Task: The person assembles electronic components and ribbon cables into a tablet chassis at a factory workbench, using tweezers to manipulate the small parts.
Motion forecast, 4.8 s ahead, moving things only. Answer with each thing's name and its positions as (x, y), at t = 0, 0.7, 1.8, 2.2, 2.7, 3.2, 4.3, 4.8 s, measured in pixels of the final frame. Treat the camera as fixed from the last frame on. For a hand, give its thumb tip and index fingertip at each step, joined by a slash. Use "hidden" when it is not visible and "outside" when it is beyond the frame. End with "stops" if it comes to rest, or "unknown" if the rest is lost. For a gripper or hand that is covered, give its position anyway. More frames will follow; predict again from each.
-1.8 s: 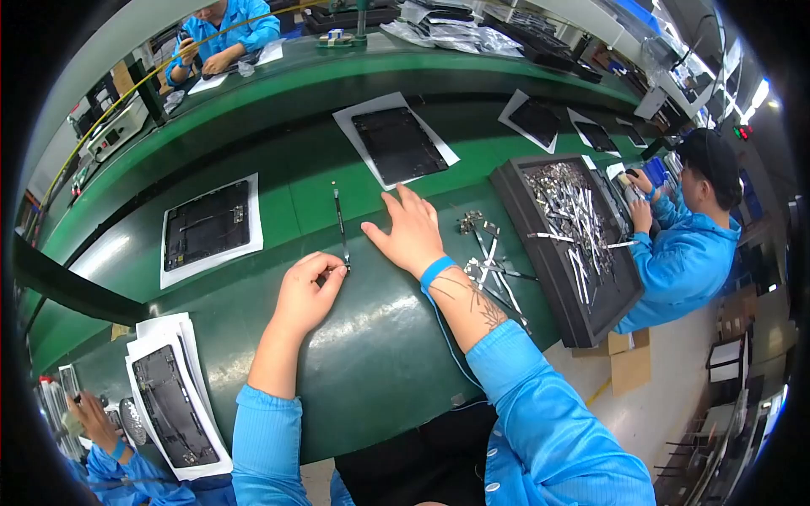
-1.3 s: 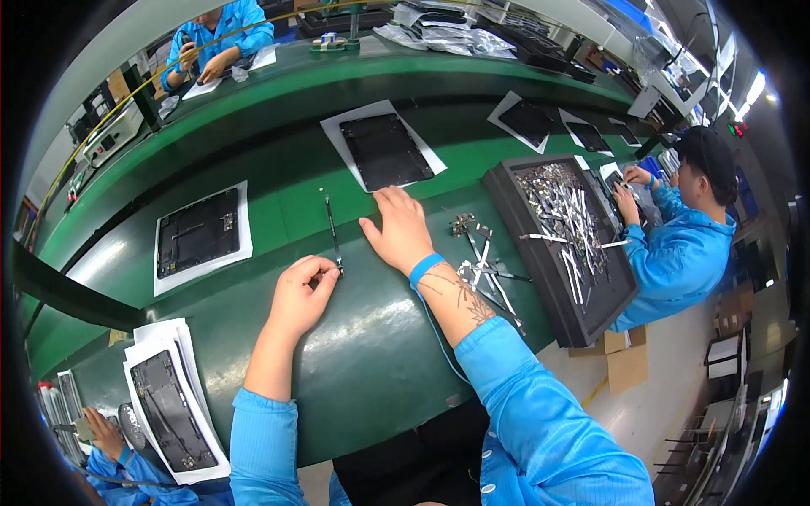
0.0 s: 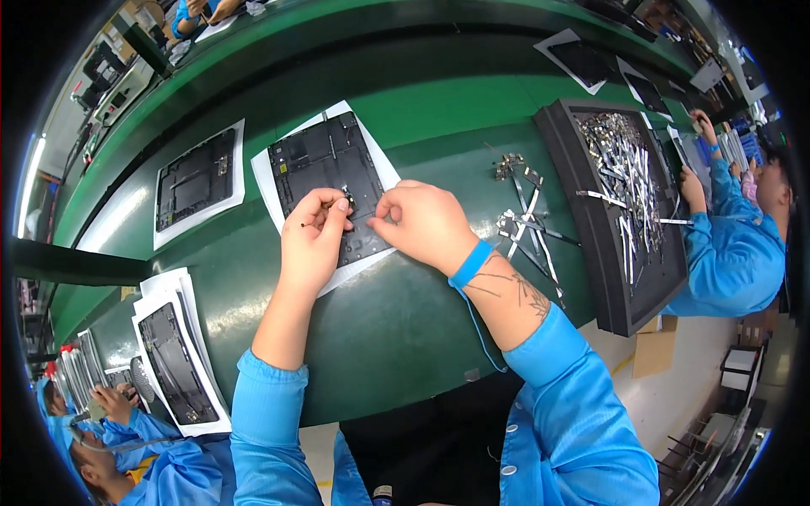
small circuit board with ribbon cable: (344, 190) (348, 194) (356, 197) (359, 195) stops
left hand: (344, 202)/(346, 202) (345, 208)/(349, 204) (354, 215)/(353, 211) (351, 211)/(352, 209) (349, 208)/(351, 211) (350, 210)/(353, 213) stops
right hand: (377, 221)/(387, 217) (381, 226)/(383, 219) (370, 219)/(372, 213) stops

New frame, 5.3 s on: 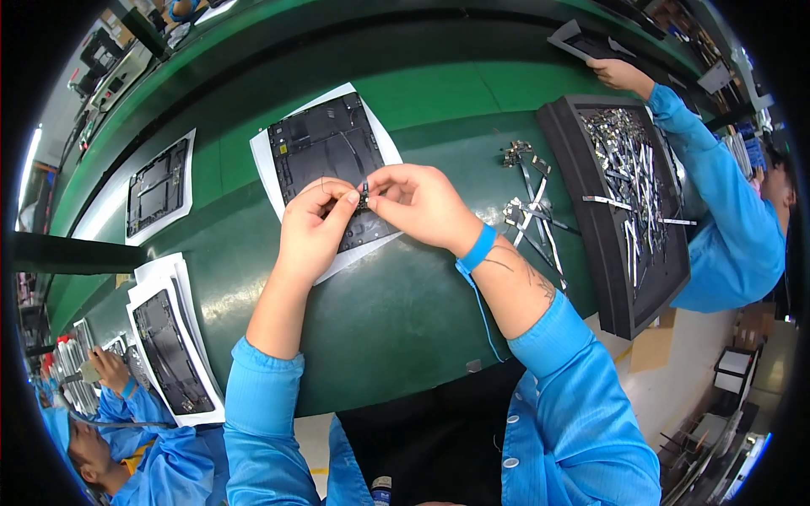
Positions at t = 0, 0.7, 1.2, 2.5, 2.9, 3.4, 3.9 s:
black tablet chassis: (327, 158) (327, 158) (333, 174) (280, 147) (265, 134) (272, 117) (244, 125)
white protective sheet: (328, 171) (328, 171) (335, 180) (296, 154) (272, 139) (275, 126) (247, 134)
small circuit board with ribbon cable: (362, 183) (338, 214) (337, 202) (311, 136) (300, 117) hidden hidden
small circuit board with ribbon cable: hidden hidden hidden hidden hidden (496, 93) (341, 170)
left hand: (354, 196)/(356, 201) (332, 181)/(339, 180) (294, 176)/(282, 154) (240, 169)/(248, 163) (250, 167)/(252, 165) (257, 170)/(244, 156) (331, 190)/(337, 179)
right hand: (367, 203)/(367, 197) (362, 230)/(365, 221) (362, 235)/(364, 222) (434, 144)/(440, 124) (507, 158)/(502, 143) (479, 127)/(477, 117) (364, 198)/(360, 171)

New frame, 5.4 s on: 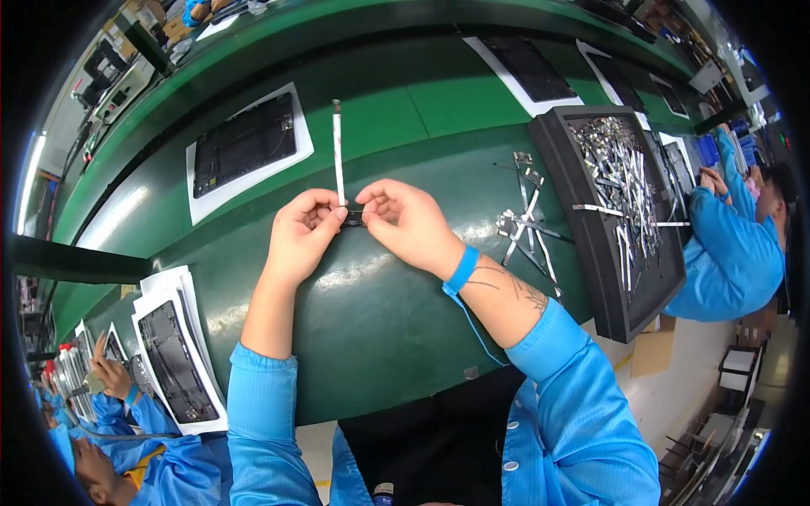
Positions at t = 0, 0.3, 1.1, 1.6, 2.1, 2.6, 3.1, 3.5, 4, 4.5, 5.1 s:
small circuit board with ribbon cable: (342, 183) (335, 184) (331, 185) (334, 184) (334, 233) (332, 239) (314, 215) (321, 193) (363, 184) (361, 211) (377, 193)
left hand: (342, 212)/(342, 203) (344, 213)/(344, 204) (332, 199)/(340, 197) (343, 215)/(344, 205) (332, 212)/(339, 210) (332, 217)/(341, 212) (335, 213)/(337, 207) (344, 212)/(343, 197) (340, 209)/(344, 200) (348, 214)/(353, 210) (352, 216)/(355, 211)
right hand: (366, 218)/(361, 203) (366, 217)/(362, 202) (365, 220)/(358, 206) (367, 220)/(360, 205) (366, 208)/(365, 194) (371, 213)/(362, 198) (357, 224)/(355, 211) (351, 236)/(357, 221) (351, 237)/(356, 221) (355, 232)/(355, 221) (360, 232)/(360, 223)

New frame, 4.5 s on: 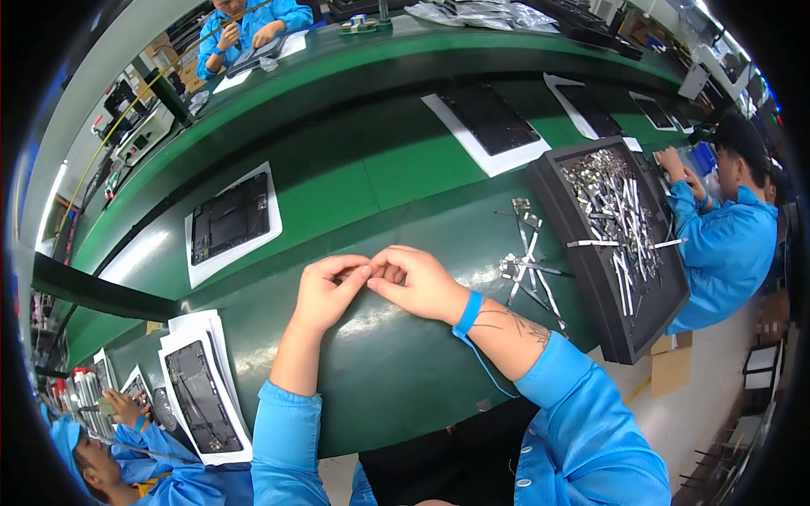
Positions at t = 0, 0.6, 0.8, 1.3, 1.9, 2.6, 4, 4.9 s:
small circuit board with ribbon cable: (376, 263) (389, 247) (388, 246) (397, 241) (398, 239) (367, 243) (352, 233) (369, 245)
white protective sheet: (483, 128) (483, 128) (483, 128) (483, 128) (483, 128) (483, 128) (435, 155) (367, 253)
left hand: (364, 266)/(368, 263) (368, 267)/(370, 263) (367, 268)/(370, 264) (365, 265)/(368, 262) (364, 265)/(366, 261) (347, 252)/(347, 252) (337, 246)/(339, 246) (360, 254)/(361, 255)
right hand: (371, 282)/(371, 272) (375, 282)/(375, 274) (376, 284)/(374, 274) (376, 284)/(373, 274) (376, 284)/(374, 276) (375, 284)/(373, 276) (407, 239)/(420, 192) (382, 308)/(377, 308)

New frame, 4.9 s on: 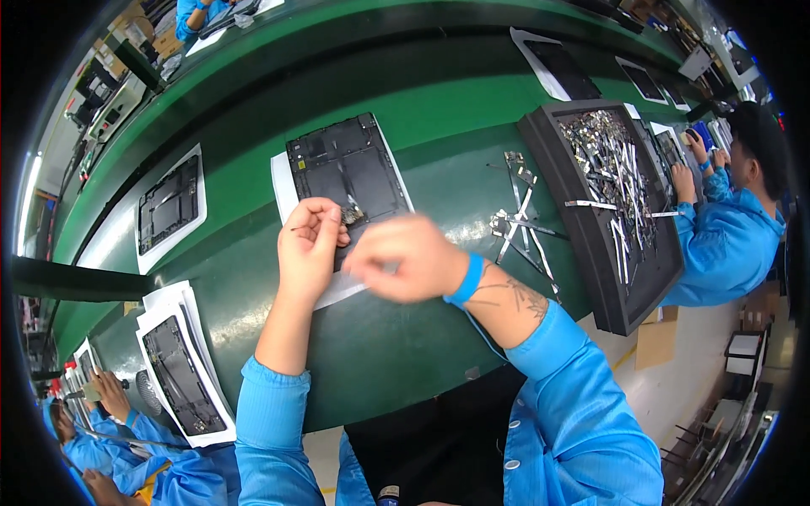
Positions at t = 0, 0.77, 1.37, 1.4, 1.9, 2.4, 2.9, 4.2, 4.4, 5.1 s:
small circuit board with ribbon cable: (348, 200) (349, 198) (351, 199) (351, 199) (353, 200) (357, 200) (357, 200) (367, 203) stops
left hand: (337, 210)/(339, 210) (338, 209)/(338, 210) (340, 210)/(340, 211) (339, 210)/(339, 211) (343, 212)/(342, 212) (347, 216)/(345, 212) (346, 216)/(345, 212) (351, 222)/(349, 211) stops
right hand: (362, 269)/(356, 269) (374, 219)/(372, 211) (372, 216)/(377, 211) (372, 216)/(377, 211) (377, 215)/(371, 207) (380, 209)/(370, 208) (380, 211)/(372, 205) (379, 221)/(378, 220) stops

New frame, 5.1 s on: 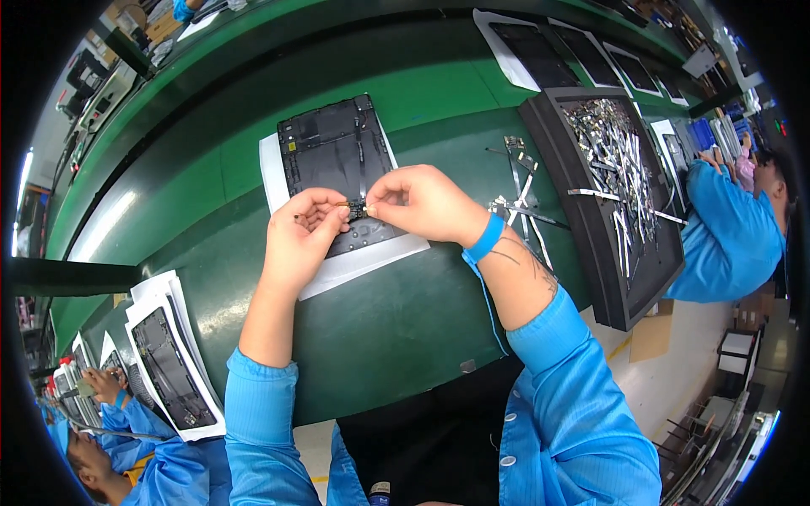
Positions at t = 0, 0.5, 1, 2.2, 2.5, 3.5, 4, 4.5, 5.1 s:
small circuit board with ribbon cable: (362, 187) (363, 197) (360, 197) (350, 197) (353, 200) (355, 198) (353, 201) (360, 201) (355, 212)
black tablet chassis: (338, 163) (338, 163) (338, 163) (338, 163) (338, 163) (334, 174) (334, 175) (349, 174) (337, 187)
left hand: (342, 209)/(341, 199) (347, 222)/(345, 215) (351, 223)/(345, 219) (320, 194)/(332, 206) (322, 193)/(334, 206) (286, 186)/(277, 177) (294, 191)/(270, 166) (273, 187)/(261, 165) (292, 188)/(273, 162)
right hand: (370, 210)/(370, 206) (376, 224)/(371, 217) (376, 223)/(371, 216) (361, 229)/(368, 220) (360, 230)/(369, 220) (357, 234)/(364, 222) (359, 240)/(353, 212) (361, 232)/(355, 167) (367, 248)/(345, 191)

